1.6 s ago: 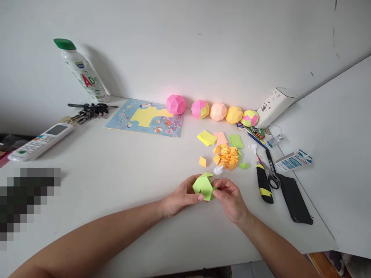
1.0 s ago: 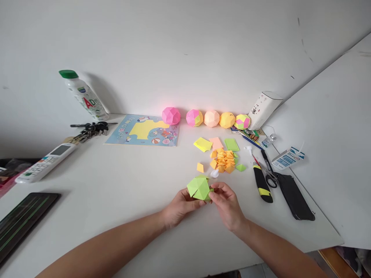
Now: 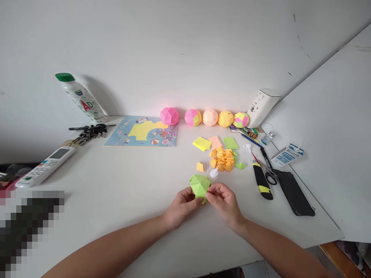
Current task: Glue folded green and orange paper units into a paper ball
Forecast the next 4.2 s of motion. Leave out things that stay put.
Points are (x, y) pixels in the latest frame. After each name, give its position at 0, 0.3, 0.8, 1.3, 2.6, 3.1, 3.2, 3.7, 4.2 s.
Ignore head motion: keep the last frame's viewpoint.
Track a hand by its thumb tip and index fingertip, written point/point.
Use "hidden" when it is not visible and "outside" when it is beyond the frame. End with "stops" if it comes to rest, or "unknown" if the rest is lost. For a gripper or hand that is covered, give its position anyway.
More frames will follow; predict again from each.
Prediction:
white glue bottle with yellow label: (213, 175) (213, 175) (220, 173) (227, 200) (223, 203) (223, 203) (223, 203) (223, 203) (224, 199)
left hand: (205, 198)/(206, 196) (200, 193)/(202, 192) (199, 191)/(201, 189) (198, 191)/(199, 190) stops
right hand: (208, 193)/(209, 193) (218, 183)/(221, 175) (219, 182)/(219, 166) (225, 202)/(228, 192) (222, 205)/(226, 201) (221, 206)/(226, 202) (221, 206)/(226, 202) (222, 205)/(227, 201) (222, 202)/(228, 199)

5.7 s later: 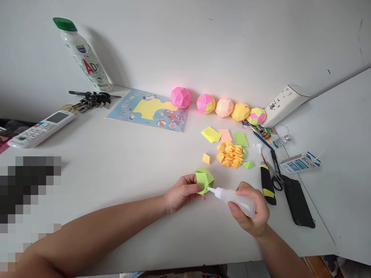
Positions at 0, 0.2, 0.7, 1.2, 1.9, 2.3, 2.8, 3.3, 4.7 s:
white glue bottle with yellow label: (236, 201) (236, 201) (235, 201) (235, 202) (236, 196) (233, 195) (247, 174) (223, 170) (226, 170)
folded green paper unit: (248, 165) (248, 165) (248, 165) (248, 165) (248, 165) (248, 165) (248, 165) (248, 165) (219, 192)
right hand: (231, 201)/(237, 196) (230, 201)/(236, 196) (231, 200)/(236, 197) (230, 202)/(236, 200) (233, 195)/(238, 190) (231, 192)/(234, 188) (255, 177)/(243, 175) (218, 177)/(221, 168) (225, 193)/(223, 191)

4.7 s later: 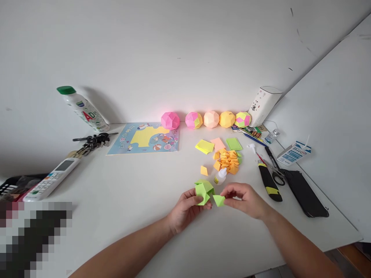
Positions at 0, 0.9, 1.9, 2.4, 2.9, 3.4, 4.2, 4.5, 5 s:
folded green paper unit: (219, 200) (213, 202) (212, 202) (211, 204) (211, 204) (212, 205) (212, 206) (213, 206) (211, 211)
left hand: (204, 198)/(208, 197) (204, 198)/(209, 195) (207, 199)/(210, 198) (207, 199)/(210, 199) (208, 199)/(211, 199) (210, 202)/(214, 200) (211, 203)/(215, 199) (214, 205)/(217, 201) (212, 206)/(213, 205)
right hand: (225, 200)/(223, 198) (214, 200)/(216, 203) (214, 200)/(217, 203) (212, 201)/(216, 203) (212, 200)/(216, 204) (211, 200)/(214, 204) (211, 200)/(214, 205) (211, 201)/(215, 205) (211, 204)/(215, 209)

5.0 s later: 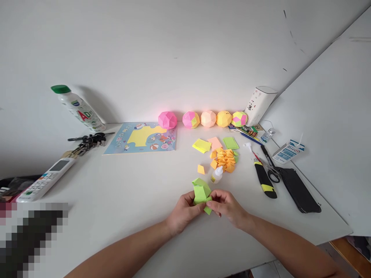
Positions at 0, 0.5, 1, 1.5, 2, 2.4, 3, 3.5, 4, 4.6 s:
white glue bottle with yellow label: (216, 175) (217, 175) (228, 180) (232, 191) (227, 198) (226, 198) (224, 198) (225, 196) (227, 194) (227, 193)
right hand: (207, 202)/(211, 206) (214, 181)/(218, 169) (226, 186)/(228, 171) (237, 191)/(237, 180) (231, 196)/(233, 188) (231, 195)/(234, 191) (233, 211)/(230, 191) (227, 204)/(225, 188) (228, 194)/(231, 181) (228, 194)/(233, 183)

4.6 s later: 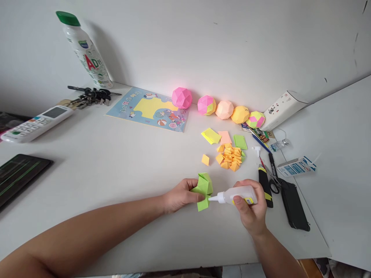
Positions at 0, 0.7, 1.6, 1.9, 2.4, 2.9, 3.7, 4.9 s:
white glue bottle with yellow label: (238, 195) (238, 195) (235, 190) (235, 189) (231, 186) (261, 181) (254, 158) (229, 183)
folded green paper unit: (202, 205) (202, 205) (202, 204) (203, 205) (203, 205) (203, 204) (206, 201) (201, 193)
folded green paper unit: (243, 155) (243, 155) (243, 155) (243, 155) (243, 155) (243, 155) (245, 158) (213, 186)
left hand: (206, 199)/(209, 195) (206, 199)/(209, 196) (206, 199)/(210, 196) (207, 200)/(210, 195) (206, 200)/(210, 196) (206, 198)/(209, 195) (207, 194)/(210, 192) (202, 184)/(210, 182)
right hand: (235, 195)/(242, 185) (234, 195)/(242, 185) (234, 187)/(237, 178) (235, 184)/(235, 177) (232, 178)/(230, 176) (268, 171)/(255, 169) (255, 157)/(256, 157) (234, 183)/(228, 181)

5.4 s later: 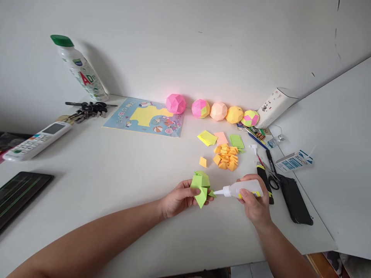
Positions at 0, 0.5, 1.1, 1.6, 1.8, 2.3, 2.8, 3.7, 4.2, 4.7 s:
white glue bottle with yellow label: (243, 189) (244, 193) (245, 195) (244, 196) (244, 197) (244, 197) (244, 195) (255, 163) (242, 167) (249, 167)
folded green paper unit: (201, 200) (202, 202) (202, 203) (202, 203) (202, 203) (202, 203) (202, 203) (200, 202) (195, 205) (196, 204)
folded green paper unit: (211, 193) (213, 196) (212, 195) (212, 195) (212, 195) (212, 195) (212, 195) (210, 198) stops
left hand: (201, 191)/(210, 188) (202, 194)/(211, 190) (202, 195)/(210, 190) (203, 194)/(210, 190) (203, 194)/(210, 191) (202, 195)/(210, 191) (202, 195)/(211, 190) (201, 195)/(208, 196) stops
right hand: (240, 188)/(243, 182) (239, 193)/(242, 187) (239, 195)/(243, 189) (239, 197)/(242, 190) (238, 198)/(242, 191) (238, 197)/(242, 190) (239, 195)/(242, 189) (250, 169)/(250, 163) (235, 169)/(243, 163) (235, 186)/(234, 183)

